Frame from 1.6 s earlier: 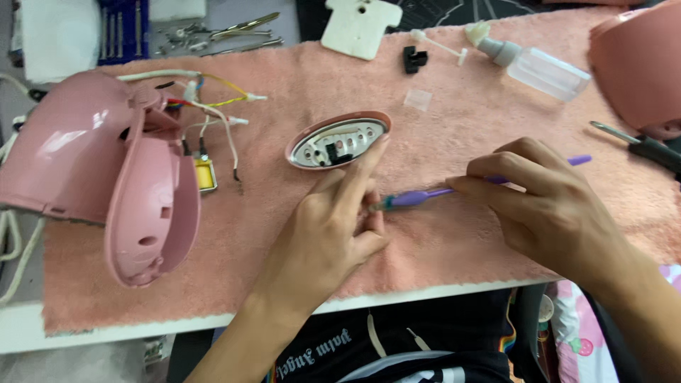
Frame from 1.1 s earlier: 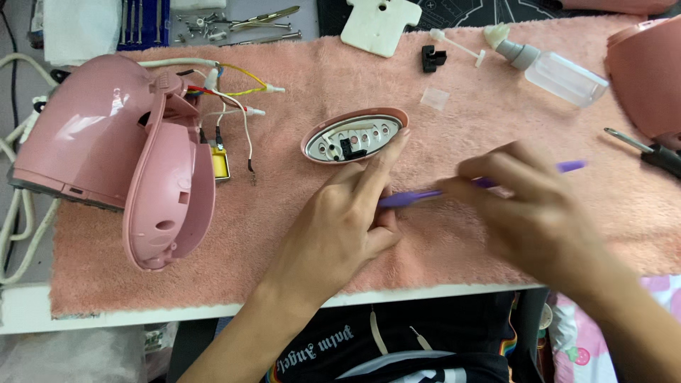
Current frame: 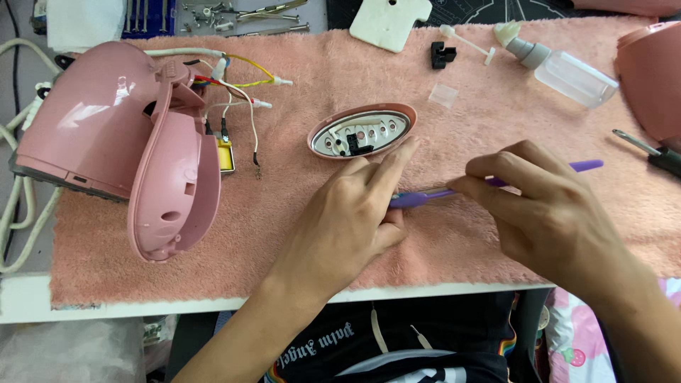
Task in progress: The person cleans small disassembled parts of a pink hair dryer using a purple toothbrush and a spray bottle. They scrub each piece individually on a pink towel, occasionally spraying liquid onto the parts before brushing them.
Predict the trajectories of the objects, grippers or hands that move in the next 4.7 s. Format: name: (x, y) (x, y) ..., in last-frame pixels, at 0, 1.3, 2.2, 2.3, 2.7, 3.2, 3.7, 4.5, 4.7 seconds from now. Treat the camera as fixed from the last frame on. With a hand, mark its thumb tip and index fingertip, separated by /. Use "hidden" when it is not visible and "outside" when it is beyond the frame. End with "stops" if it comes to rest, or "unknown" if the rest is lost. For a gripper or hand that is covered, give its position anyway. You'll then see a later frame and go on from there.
purple toothbrush: (494, 183) (488, 176) (483, 185) (491, 185) (490, 179) (501, 180) (497, 190) (496, 186) (518, 178)
translucent silicone strip: (431, 193) (429, 197) (430, 197) (431, 197) (431, 197) (398, 198) (398, 198) (400, 199) (405, 198)
left hand: (389, 214)/(412, 140) (390, 215)/(412, 150) (387, 214)/(414, 146) (386, 214)/(411, 145) (389, 212)/(413, 142) (389, 211)/(417, 121) (390, 216)/(418, 123) stops
right hand: (475, 188)/(451, 181) (483, 179)/(451, 174) (472, 189)/(440, 179) (473, 188)/(450, 183) (469, 184)/(451, 176) (501, 176)/(463, 177) (483, 202)/(456, 188) (492, 184)/(463, 183) (515, 179)/(481, 176)

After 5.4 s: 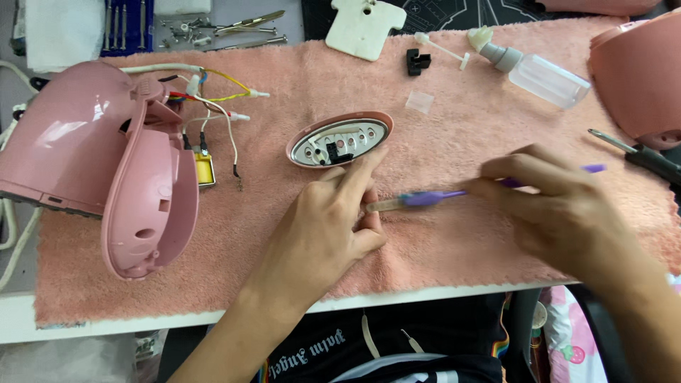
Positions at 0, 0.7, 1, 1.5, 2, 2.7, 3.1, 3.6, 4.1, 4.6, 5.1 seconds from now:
purple toothbrush: (501, 184) (521, 180) (498, 185) (499, 177) (519, 169) (531, 173) (519, 181) (523, 180) (599, 156) (581, 161) (584, 159)
translucent silicone strip: (385, 204) (394, 204) (388, 204) (399, 199) (416, 201) (416, 202) (410, 203) (423, 204) (427, 202) (433, 157) (427, 184)
left hand: (365, 221)/(389, 140) (367, 218)/(388, 138) (363, 219)/(402, 142) (400, 210)/(417, 152) (402, 217)/(410, 200) (400, 215)/(409, 203) (401, 216)/(410, 201) (403, 214)/(411, 201) (406, 214)/(411, 207) (423, 192)/(426, 171) (431, 213)/(443, 202)
right hand: (496, 191)/(466, 185) (521, 182)/(481, 179) (502, 188)/(459, 184) (492, 185)/(455, 181) (498, 179)/(479, 173) (517, 180)/(489, 172) (508, 190)/(478, 183) (507, 190)/(479, 181) (577, 153)/(555, 152) (515, 188)/(537, 138) (445, 228)/(453, 196)

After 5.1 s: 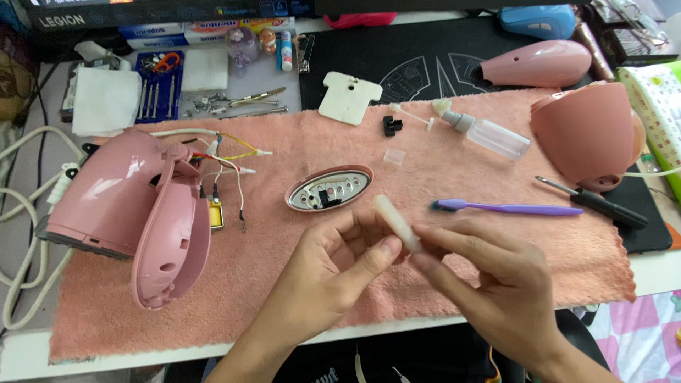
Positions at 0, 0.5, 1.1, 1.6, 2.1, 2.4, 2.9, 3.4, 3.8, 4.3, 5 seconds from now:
translucent silicone strip: (397, 223) (413, 239) (416, 254) (418, 252) (412, 245) (414, 249) (465, 133) (476, 95) (482, 101) (489, 108) (489, 108)
small black rubber block: (332, 202) (332, 202) (332, 202) (332, 202) (332, 202) (332, 202) (332, 202) (332, 202) (332, 202) (331, 200) (401, 211)
left hand: (400, 246)/(408, 238) (371, 226)/(382, 208) (382, 248)/(397, 265) (390, 246)/(406, 260) (404, 251)/(412, 244) (407, 250)/(414, 247) (404, 271)/(407, 246) (401, 312)/(398, 265) (399, 304)/(394, 262) (386, 300)/(390, 267) (350, 251)/(352, 240)
right hand: (414, 259)/(417, 233) (450, 257)/(428, 239) (452, 243)/(428, 229) (448, 240)/(424, 224) (418, 256)/(409, 251) (428, 251)/(410, 256) (451, 146)/(449, 131) (492, 95)/(487, 90) (432, 122)/(427, 118) (329, 193)/(347, 200) (390, 207)/(389, 208)

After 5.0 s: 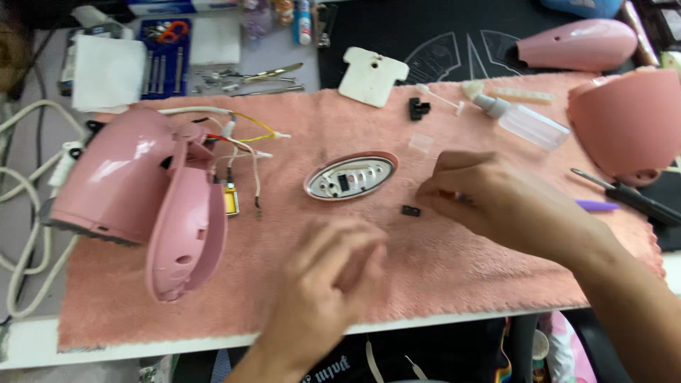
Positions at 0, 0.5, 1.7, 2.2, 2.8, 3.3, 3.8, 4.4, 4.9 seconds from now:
clear spray bottle: (525, 122) (525, 122) (527, 123) (576, 164) (484, 235) (492, 253) (537, 253) (488, 265) (521, 249)
small black rubber block: (411, 211) (411, 211) (411, 211) (411, 211) (411, 211) (411, 211) (411, 211) (411, 211) (436, 197)
small black rubber block: (344, 183) (347, 181) (420, 229) (441, 226) (441, 226) (441, 226) (439, 220) (436, 232) (436, 232)
left hand: (382, 250)/(383, 238) (348, 189)/(339, 176) (410, 242)/(412, 235) (436, 237)/(423, 216) (388, 220)/(378, 210) (396, 238)/(395, 222) (436, 225)/(432, 222) (425, 209)/(425, 194) (417, 211)/(421, 211)
right hand: (419, 202)/(416, 201) (502, 213)/(489, 204) (520, 143)/(529, 99) (543, 189)/(567, 115) (458, 248)/(445, 200) (469, 268)/(453, 222) (503, 265)/(506, 198) (469, 285)/(442, 229) (493, 264)/(494, 193)

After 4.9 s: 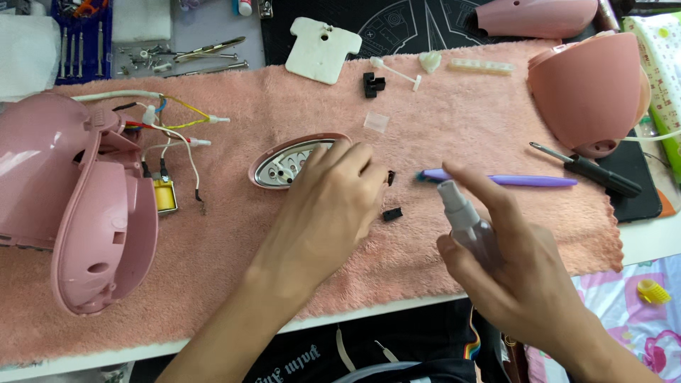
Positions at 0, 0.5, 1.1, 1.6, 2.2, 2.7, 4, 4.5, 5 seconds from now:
purple toothbrush: (498, 180) (498, 180) (498, 180) (500, 180) (457, 213) (484, 213) (500, 199) (493, 209) (468, 240)
clear spray bottle: (471, 229) (428, 205) (479, 134) (491, 135) stops
small black rubber block: (390, 178) (381, 177) (370, 168) (393, 194) (388, 193) (384, 197) (405, 193) stops
small black rubber block: (392, 214) (392, 214) (392, 214) (392, 214) (392, 214) (392, 214) (392, 214) (401, 212) (392, 254)
left hand: (372, 193)/(376, 193) (351, 193)/(353, 190) (370, 183)/(361, 184) (386, 202)/(385, 197) (385, 210)/(380, 199) (378, 208)/(380, 194) (390, 206)/(393, 187) (404, 225)/(400, 210) (417, 275)/(405, 248)
right hand: (449, 245)/(448, 170) (419, 222)/(397, 174) (473, 144)/(469, 97) (490, 183)/(495, 174) (451, 220)/(447, 208) (477, 216)/(478, 213) (497, 199)/(498, 199) (489, 211)/(492, 211) (465, 247)/(448, 237)

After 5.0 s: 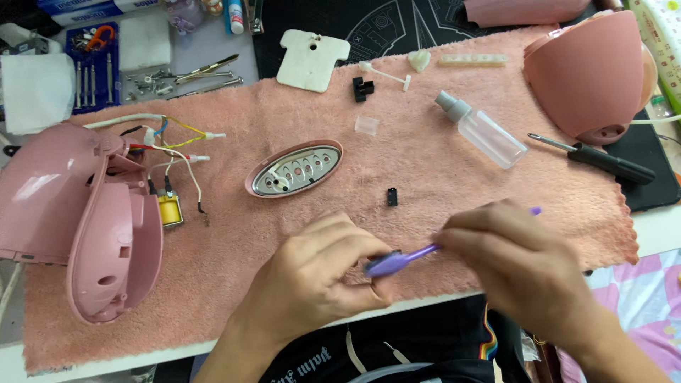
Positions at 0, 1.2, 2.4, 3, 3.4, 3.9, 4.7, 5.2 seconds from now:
purple toothbrush: (452, 242) (482, 239) (466, 233) (463, 229) (458, 229) stops
small black rubber block: (392, 197) (392, 197) (396, 110) (391, 100) stops
small black rubber block: (379, 259) (403, 266) (399, 114) (395, 102) stops
left hand: (402, 279)/(388, 252) (401, 267)/(403, 267) (403, 124)/(396, 103) (275, 142)/(283, 130) (259, 184)/(273, 178) (275, 189)/(288, 173) (297, 179)/(288, 167) (290, 162)/(320, 151)
right hand: (452, 248)/(435, 239) (456, 256)/(451, 243) (478, 244)/(440, 228) (466, 236)/(441, 225) (454, 235)/(438, 226) stops

